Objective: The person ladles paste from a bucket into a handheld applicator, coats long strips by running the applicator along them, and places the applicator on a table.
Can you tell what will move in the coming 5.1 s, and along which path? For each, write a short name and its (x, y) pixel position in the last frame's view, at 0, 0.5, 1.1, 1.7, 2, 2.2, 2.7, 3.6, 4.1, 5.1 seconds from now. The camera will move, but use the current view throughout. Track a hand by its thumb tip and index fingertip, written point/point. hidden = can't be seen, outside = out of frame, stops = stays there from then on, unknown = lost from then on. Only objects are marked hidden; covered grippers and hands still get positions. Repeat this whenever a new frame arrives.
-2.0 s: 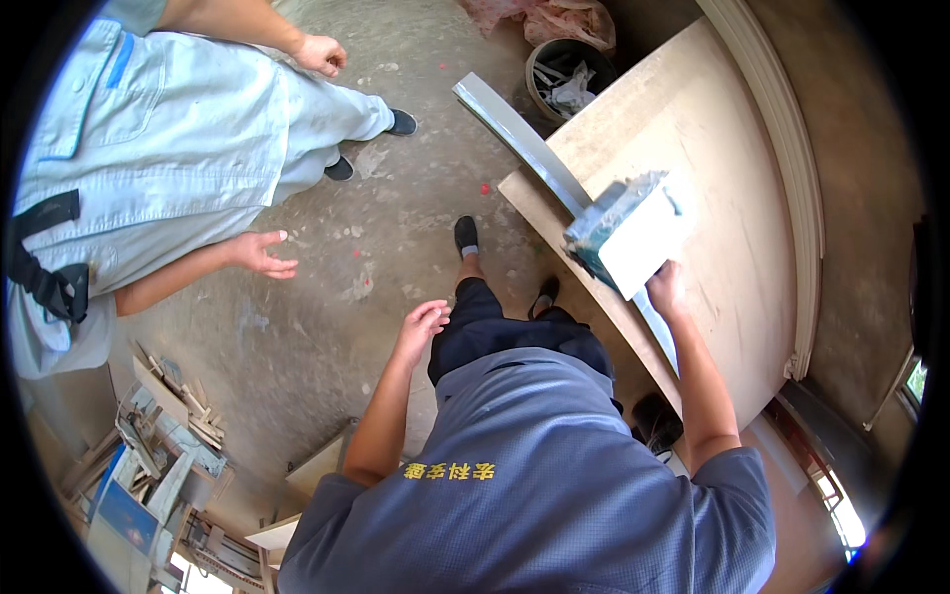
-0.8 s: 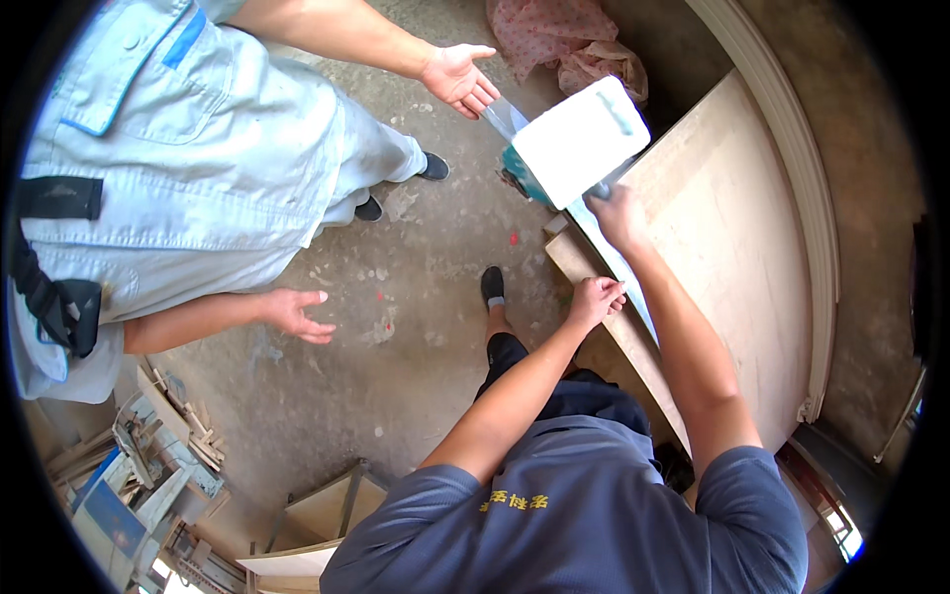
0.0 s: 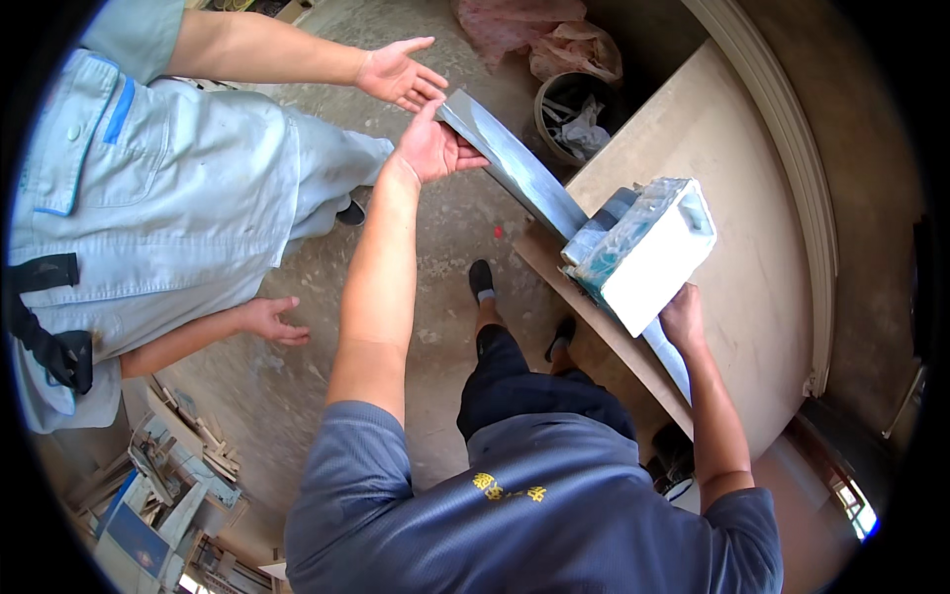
white and teal handheld paste applicator: (641, 252) (592, 181) (638, 222) (534, 126) (550, 176) (546, 214) (661, 365) (629, 320) (682, 390) (712, 469)
long paste-coated strip: (653, 339) (626, 298) (656, 331) (624, 287) (613, 306) (641, 331) (650, 321) (562, 277) stops
left hand: (441, 97)/(487, 119) (481, 139)/(523, 146) (470, 133)/(521, 138) (461, 146)/(511, 149) (463, 138)/(495, 155) (468, 149)/(479, 156) (490, 179)/(524, 154) (375, 181)/(386, 183) (486, 376)/(492, 372) (643, 485)/(639, 482)
right hand: (653, 293)/(650, 285) (608, 234)/(615, 230) (644, 257)/(643, 250) (575, 182)/(582, 173) (575, 235)/(578, 228) (571, 266)/(580, 262) (673, 390)/(676, 389) (647, 353)/(648, 348) (688, 409)/(690, 405) (714, 481)/(716, 476)

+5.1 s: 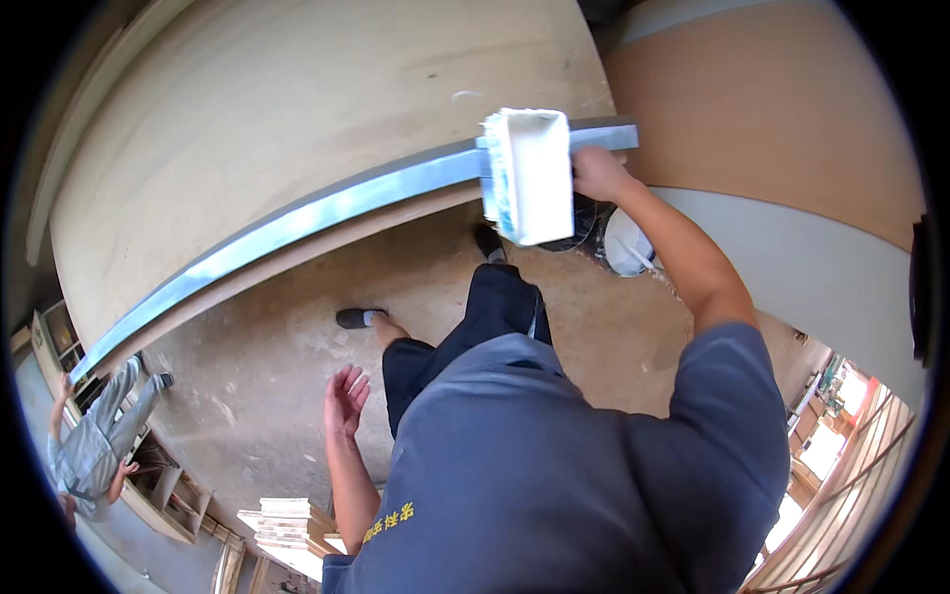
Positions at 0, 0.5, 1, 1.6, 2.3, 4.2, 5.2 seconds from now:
white and teal handheld paste applicator: (527, 175) (718, 183) (692, 167) (696, 167) (680, 161) (642, 42) (648, 172)
long gray strip: (289, 208) (289, 208) (327, 206) (328, 208) (322, 219) hidden hidden
long gray strip: hidden hidden hidden hidden hidden (142, 147) (216, 117)
long gray strip: hidden hidden hidden hidden hidden (149, 189) (243, 159)
left hand: (332, 374)/(349, 366) (525, 221)/(524, 217) (504, 177)/(491, 139) (492, 175)/(485, 138) (468, 178)/(462, 145) (369, 3)/outside (331, 82)/(323, 33)
right hand: (572, 183)/(570, 169) (739, 209)/(736, 199) (718, 181)/(716, 173) (722, 182)/(722, 175) (707, 176)/(705, 170) (566, 24)/(569, 23) (678, 206)/(676, 196)

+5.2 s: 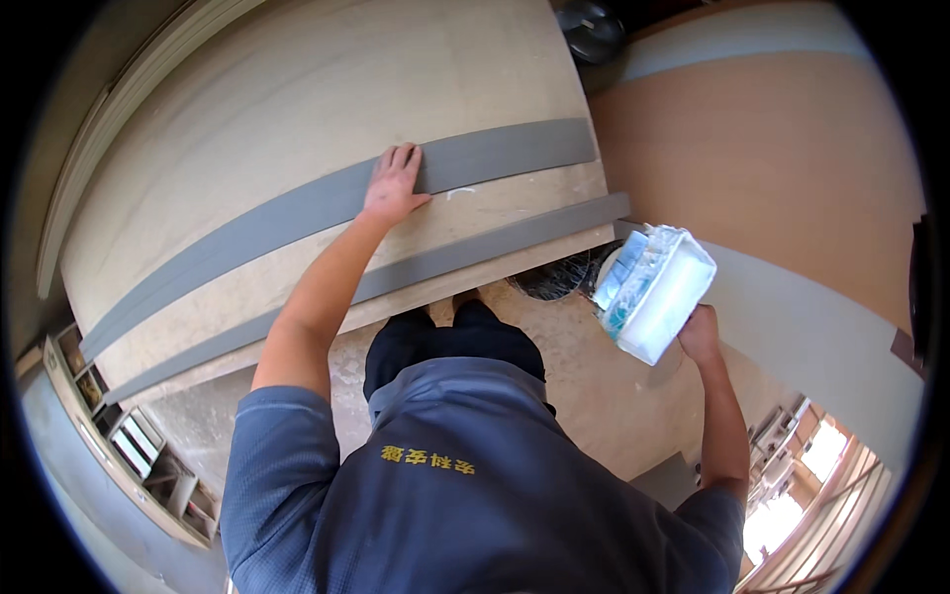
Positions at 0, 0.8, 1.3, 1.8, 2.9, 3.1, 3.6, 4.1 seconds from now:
white and teal handheld paste applicator: (656, 293) (654, 291) (656, 290) (646, 255) (466, 149) (543, 134) (693, 135) (659, 146)
long gray strip: (304, 198) (319, 186) (321, 177) (283, 212) stops
long gray strip: (312, 221) (327, 209) (329, 200) (300, 239) stops
left hand: (426, 195)/(418, 148) (430, 188)/(424, 143) (433, 179)/(440, 149) (370, 211)/(353, 152) unknown
right hand: (672, 318)/(672, 311) (668, 319)/(670, 309) (672, 317)/(672, 309) (672, 277)/(674, 267) (496, 152)/(502, 143) (566, 134)/(569, 127) (721, 147)/(721, 141) (678, 151)/(680, 146)

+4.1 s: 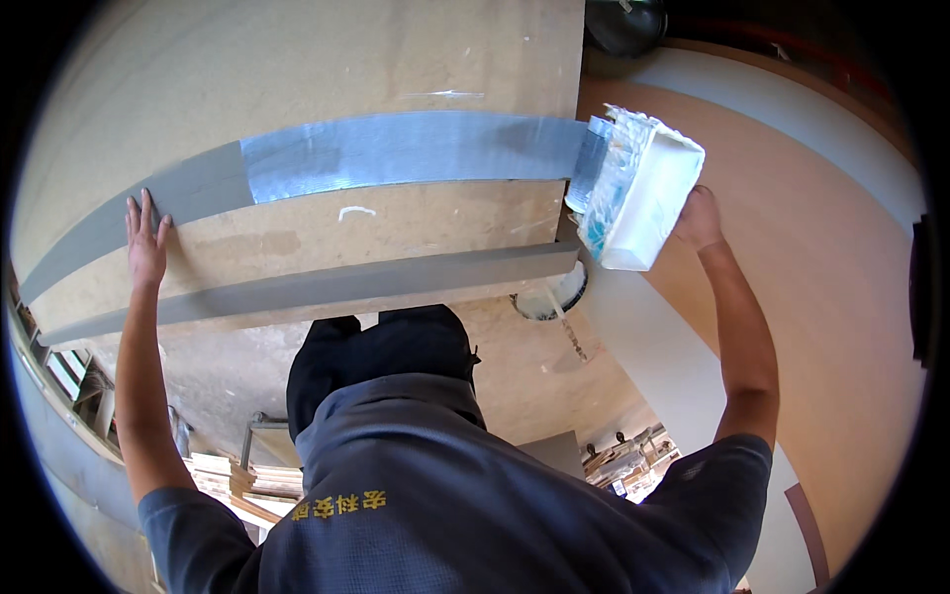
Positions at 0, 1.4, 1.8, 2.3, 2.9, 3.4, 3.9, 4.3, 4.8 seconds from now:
white and teal handheld paste applicator: (638, 190) (435, 132) (317, 98) (206, 117) (104, 160) (67, 193) (43, 243) (60, 247) (64, 237)
left hand: (162, 217)/(144, 190) (194, 193)/(173, 168) (205, 219)/(188, 199) (198, 354)/(189, 348) (175, 394)/(177, 390) (119, 386)/(122, 385) (84, 359)/(88, 357) (55, 291)/(65, 288) (54, 262)/(65, 258)
right hand: (658, 206)/(664, 199) (473, 149)/(483, 140) (340, 111)/(349, 102) (223, 131)/(234, 121) (112, 166)/(120, 155) (72, 200)/(78, 190) (50, 241)/(52, 234) (58, 257)/(60, 254) (60, 247)/(62, 243)

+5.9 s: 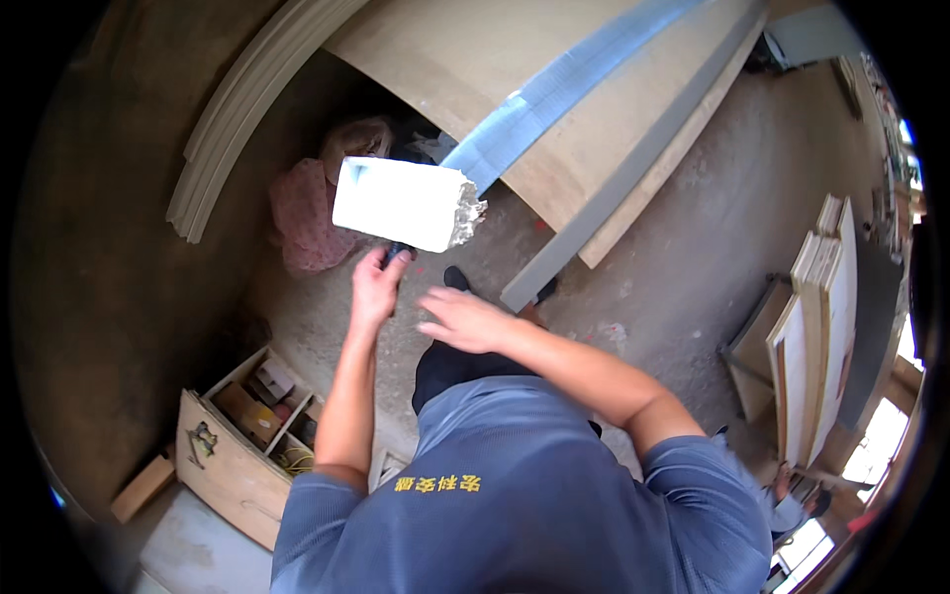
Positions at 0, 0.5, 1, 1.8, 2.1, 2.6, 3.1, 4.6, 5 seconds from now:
white and teal handheld paste applicator: (404, 203) (419, 180) (531, 70) outside outside outside outside (770, 3) (776, 8)
left hand: (406, 254)/(407, 254) (406, 222)/(393, 225) (518, 93)/(495, 94) outside outside outside outside (776, 16)/(775, 19) (781, 20)/(780, 23)
right hand: (426, 329)/(423, 302) (626, 395)/(626, 395) (654, 373)/(653, 366) (764, 246)/(762, 241) (783, 196)/(781, 192) (803, 161)/(801, 160) (815, 138)/(812, 136) (791, 112)/(788, 108) (797, 93)/(793, 90)

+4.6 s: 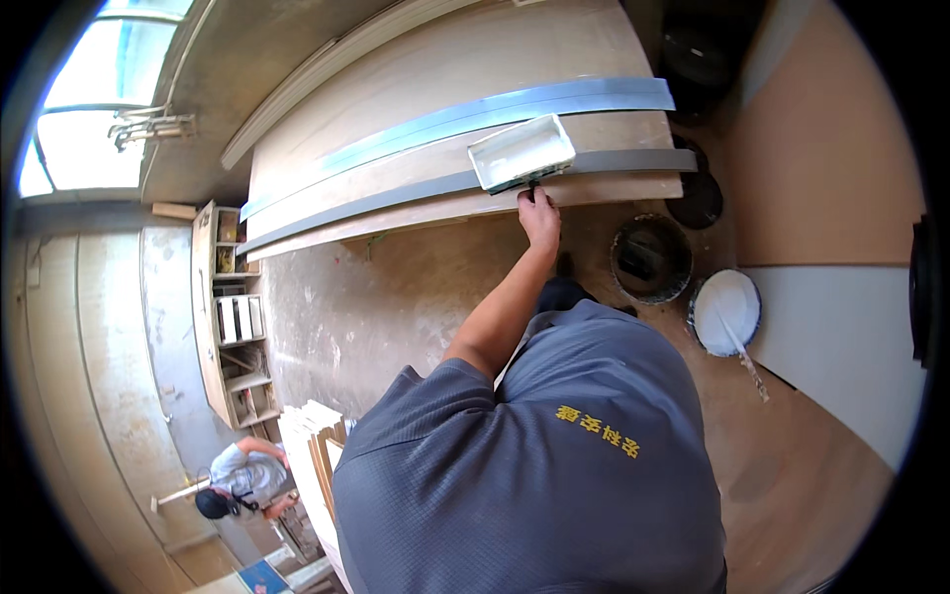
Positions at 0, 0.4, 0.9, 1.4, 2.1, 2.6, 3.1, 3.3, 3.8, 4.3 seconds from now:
white and teal handheld paste applicator: (521, 153) (467, 160) (453, 176) (424, 189) (386, 210) (421, 161) (599, 123) (674, 129) (760, 171) (767, 171)
long gray strip: (423, 189) (423, 189) (423, 189) (423, 189) (423, 189) (423, 189) (423, 189) (423, 189) (448, 156) (455, 163)
left hand: (538, 185)/(541, 193) (484, 186)/(490, 195) (472, 198)/(478, 205) (449, 201)/(456, 206) (409, 213)/(410, 216) (443, 184)/(452, 184) (609, 176)/(616, 163) (667, 197)/(683, 192) (561, 197)/(552, 160) (556, 194)/(561, 168)
right hand: (682, 419)/(688, 411) (683, 395)/(687, 386) (677, 396)/(682, 387) (676, 396)/(683, 391) (689, 392)/(696, 386) (536, 221)/(537, 207) (598, 207)/(602, 182) (675, 195)/(680, 199) (769, 197)/(769, 190) (779, 187)/(780, 180)

